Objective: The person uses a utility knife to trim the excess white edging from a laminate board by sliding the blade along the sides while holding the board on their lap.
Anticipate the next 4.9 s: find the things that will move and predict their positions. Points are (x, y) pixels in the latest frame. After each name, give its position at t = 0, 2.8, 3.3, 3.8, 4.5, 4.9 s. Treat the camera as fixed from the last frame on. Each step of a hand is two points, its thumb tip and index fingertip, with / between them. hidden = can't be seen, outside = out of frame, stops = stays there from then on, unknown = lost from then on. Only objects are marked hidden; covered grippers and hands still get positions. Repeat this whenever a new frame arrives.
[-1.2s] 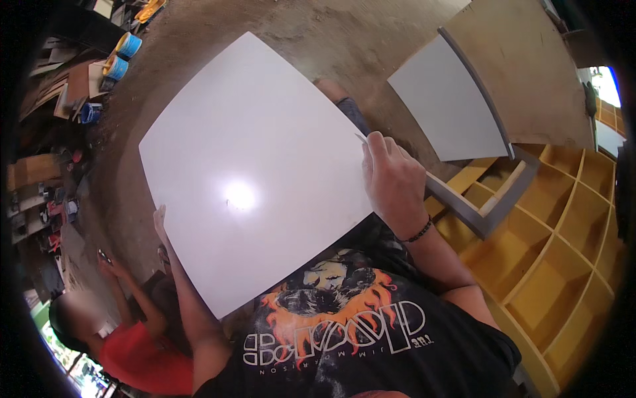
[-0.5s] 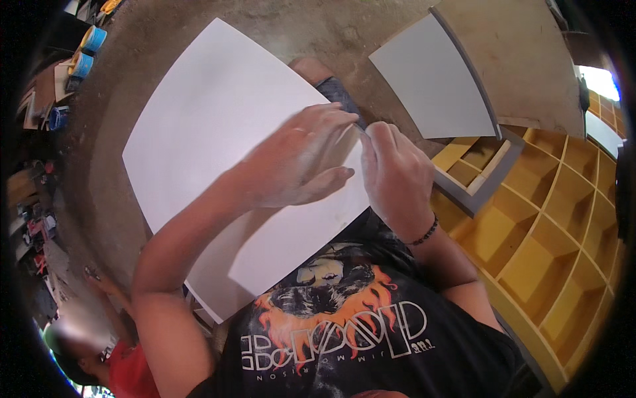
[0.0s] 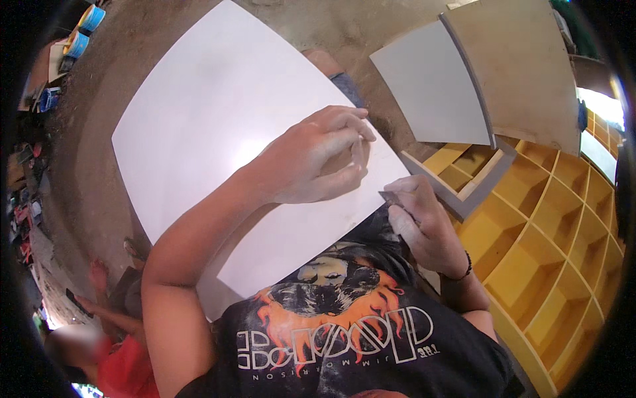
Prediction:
large white laminate board: (243, 151) (235, 158) (224, 159) (220, 149) (226, 158) (224, 154)
utility knife blade: (391, 197) (384, 133) (376, 126) (374, 122) stops
right hand: (391, 213)/(390, 193) (380, 134)/(391, 111) (378, 141)/(386, 119) stops

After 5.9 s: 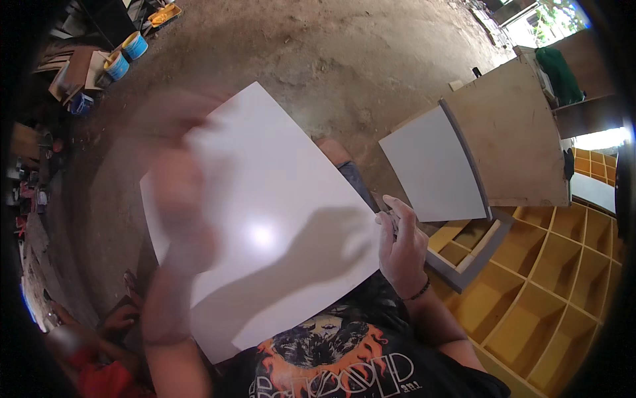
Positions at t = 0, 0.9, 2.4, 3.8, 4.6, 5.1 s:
utility knife blade: (383, 205) (361, 279) (359, 277) (354, 283) (360, 278) (350, 286)
left hand: (243, 176)/(209, 117) (353, 262)/(349, 248) (347, 281)/(344, 269) (342, 249)/(343, 231) stops
right hand: (378, 214)/(385, 196) (365, 286)/(371, 283) (364, 281)/(372, 281) (360, 289)/(366, 288) (366, 284)/(371, 285) (354, 296)/(357, 292)

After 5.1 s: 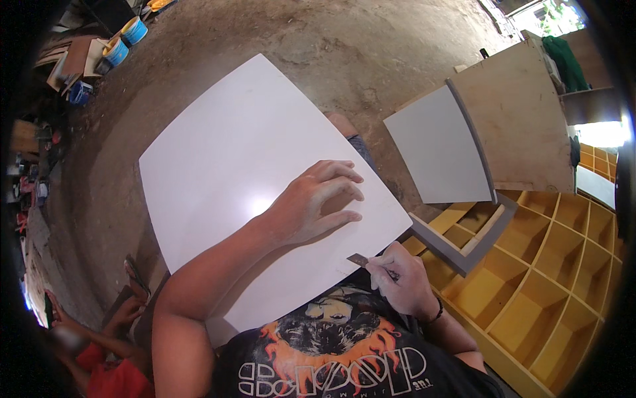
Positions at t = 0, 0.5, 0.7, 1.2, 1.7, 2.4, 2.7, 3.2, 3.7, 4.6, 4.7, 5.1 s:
large white laminate board: (261, 191) (261, 192) (260, 191) (260, 191) (260, 192) (259, 192) (260, 193) (259, 194) (257, 196) (260, 187) (262, 185) (269, 174)
utility knife blade: (362, 262) (358, 262) (357, 263) (370, 250) (376, 246) (352, 264) (349, 267) (331, 286) (318, 301) (386, 188) (380, 186) (376, 197)
right hand: (365, 272)/(369, 268) (363, 271)/(369, 266) (364, 271)/(369, 267) (373, 262)/(378, 260) (382, 253)/(386, 253) (355, 276)/(362, 274) (355, 275)/(362, 272) (337, 294)/(345, 286) (329, 303)/(338, 297) (395, 187)/(400, 183) (389, 185)/(393, 182) (384, 191)/(389, 187)

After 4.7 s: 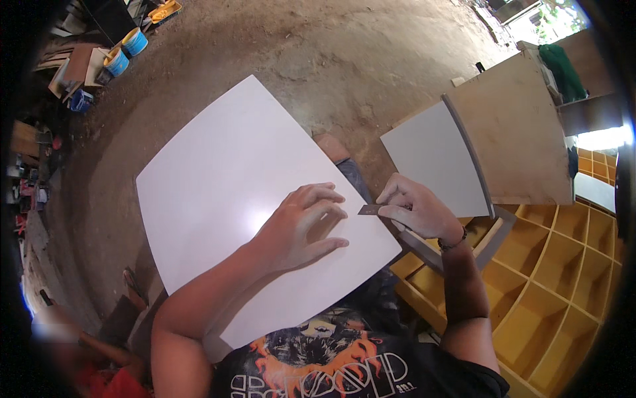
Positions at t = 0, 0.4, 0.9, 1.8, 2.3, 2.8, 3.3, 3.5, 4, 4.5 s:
large white laminate board: (255, 211) (262, 200) (268, 193) stops
utility knife blade: (373, 210) (368, 222) (368, 233) (368, 220) (368, 218) (371, 241) (371, 217) (369, 222) (368, 220) (365, 237)
right hand: (382, 209)/(386, 206) (376, 216)/(382, 212) (380, 230)/(382, 226) (380, 228)/(382, 225) (379, 224)/(379, 221) (384, 235)/(384, 234) (383, 215)/(384, 213) (380, 222)/(381, 220) (380, 220)/(382, 218) (378, 235)/(379, 232)

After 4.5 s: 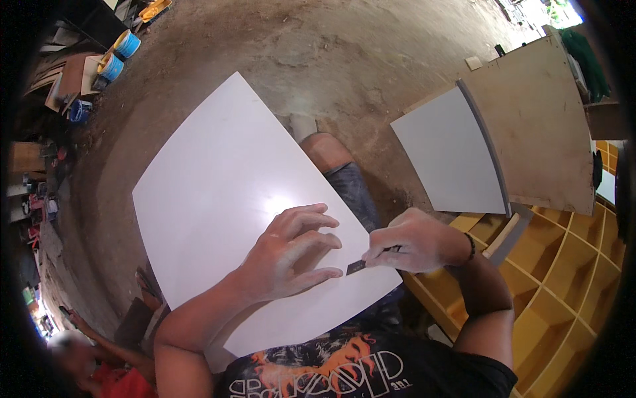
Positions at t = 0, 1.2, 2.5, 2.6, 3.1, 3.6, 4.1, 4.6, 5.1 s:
utility knife blade: (360, 266) (368, 248) (376, 252) (373, 276) (376, 274) (367, 248) (351, 225) (312, 235) (309, 245)
left hand: (335, 279)/(335, 249) (336, 276)/(334, 248) (334, 274)/(332, 249) (335, 275)/(333, 250) (335, 278)/(334, 250) (319, 256)/(325, 247) (311, 228)/(307, 214) (301, 216)/(289, 197) (295, 212)/(287, 198)
right hand: (374, 263)/(376, 259) (382, 264)/(382, 260) (390, 251)/(390, 250) (390, 267)/(389, 265) (389, 276)/(390, 272) (381, 261)/(380, 257) (362, 231)/(371, 218) (322, 230)/(328, 218) (322, 241)/(324, 225)

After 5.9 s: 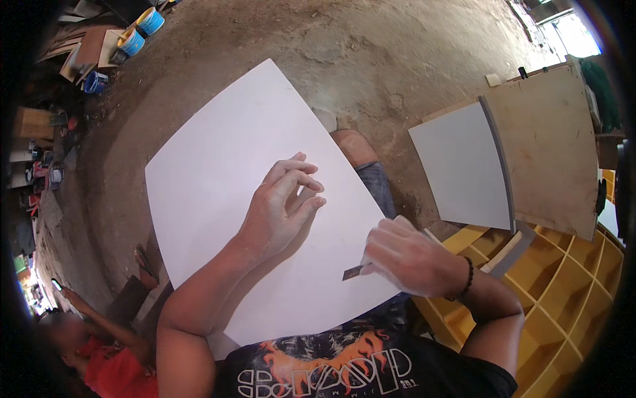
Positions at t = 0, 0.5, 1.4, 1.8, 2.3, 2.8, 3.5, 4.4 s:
utility knife blade: (355, 272) (359, 270) (454, 203) (448, 215) (434, 233) (398, 277) (362, 308) (367, 308)
left hand: (320, 202)/(316, 193) (319, 202)/(316, 192) (379, 347)/(417, 331) (377, 335)/(414, 297) (359, 320)/(401, 254) (349, 253)/(359, 184) stops
right hand: (374, 259)/(382, 249) (374, 271)/(382, 262) (458, 205)/(464, 205) (453, 220)/(458, 218) (443, 238)/(448, 232) (400, 293)/(408, 284) (372, 317)/(374, 310) (384, 309)/(384, 305)

